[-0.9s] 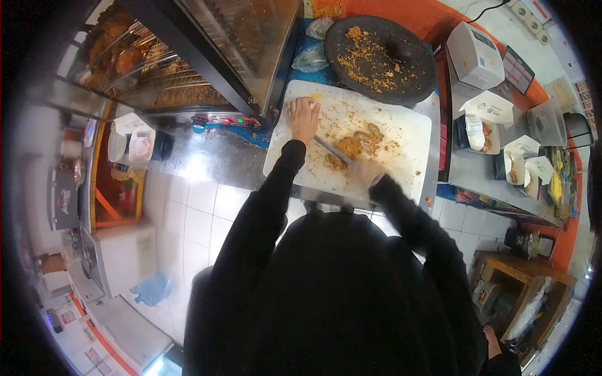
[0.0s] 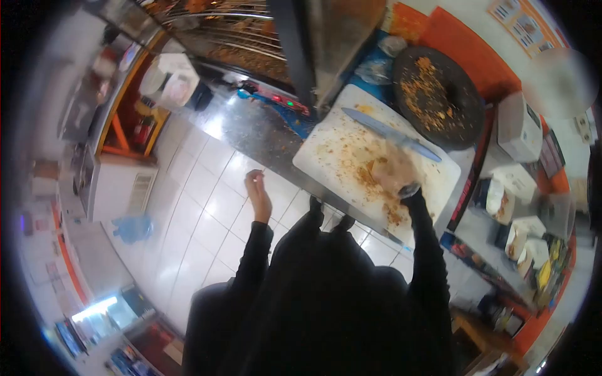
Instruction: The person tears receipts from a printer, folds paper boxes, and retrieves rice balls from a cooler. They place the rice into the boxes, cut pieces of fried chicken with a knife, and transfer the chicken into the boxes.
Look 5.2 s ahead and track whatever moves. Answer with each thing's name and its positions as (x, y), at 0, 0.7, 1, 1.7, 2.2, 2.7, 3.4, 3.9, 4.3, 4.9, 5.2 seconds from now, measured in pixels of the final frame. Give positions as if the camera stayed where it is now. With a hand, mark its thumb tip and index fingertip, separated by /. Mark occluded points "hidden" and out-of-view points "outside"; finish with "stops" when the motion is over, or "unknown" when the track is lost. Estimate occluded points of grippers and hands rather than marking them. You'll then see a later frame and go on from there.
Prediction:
cut fried chicken pieces: (384, 172) (365, 169) (275, 128) (233, 115) (259, 135) (398, 225) (483, 242) hidden hidden hidden hidden
open white and navy takeaway box with rice ball: (181, 86) (169, 84) (183, 90) (212, 102) (236, 117) (403, 214) (488, 229) hidden hidden hidden hidden
left hand: (259, 176)/(261, 173) (193, 103)/(187, 98) (213, 121)/(210, 115) (201, 108)/(203, 108) (217, 128)/(216, 130) (375, 180)/(364, 178) (465, 217)/(464, 199) (226, 239)/(224, 234) (165, 226)/(170, 224) (117, 187)/(118, 183) (72, 162)/(73, 160)
right hand: (374, 175)/(389, 145) (368, 165)/(366, 155) (279, 123)/(283, 109) (228, 130)/(244, 112) (273, 192)/(297, 182) (361, 299)/(383, 302) (428, 286)/(443, 286) (236, 169)/(247, 148) (128, 154)/(130, 141) (61, 101)/(59, 99) unknown

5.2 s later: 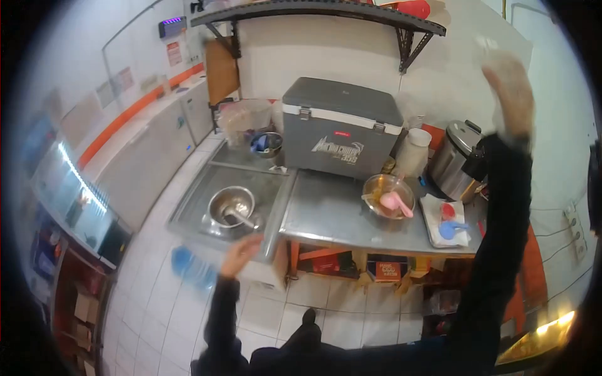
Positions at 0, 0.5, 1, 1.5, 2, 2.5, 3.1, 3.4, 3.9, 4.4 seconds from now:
orange, green and white folding paper box: hidden hidden hidden hidden hidden (432, 28) (427, 275) (407, 303) (363, 348) (315, 367)
left hand: (259, 248)/(261, 237) (309, 14)/(311, 11) outside outside (368, 2)/outside (363, 6)/outside (417, 248)/(435, 255) (407, 280)/(424, 284) (380, 327)/(388, 336) (337, 353)/(341, 358)
right hand: (494, 75)/(487, 57) outside outside outside outside (439, 36)/(444, 27) (431, 292)/(446, 295) (408, 329)/(419, 331) (341, 355)/(351, 366) (302, 361)/(306, 369)

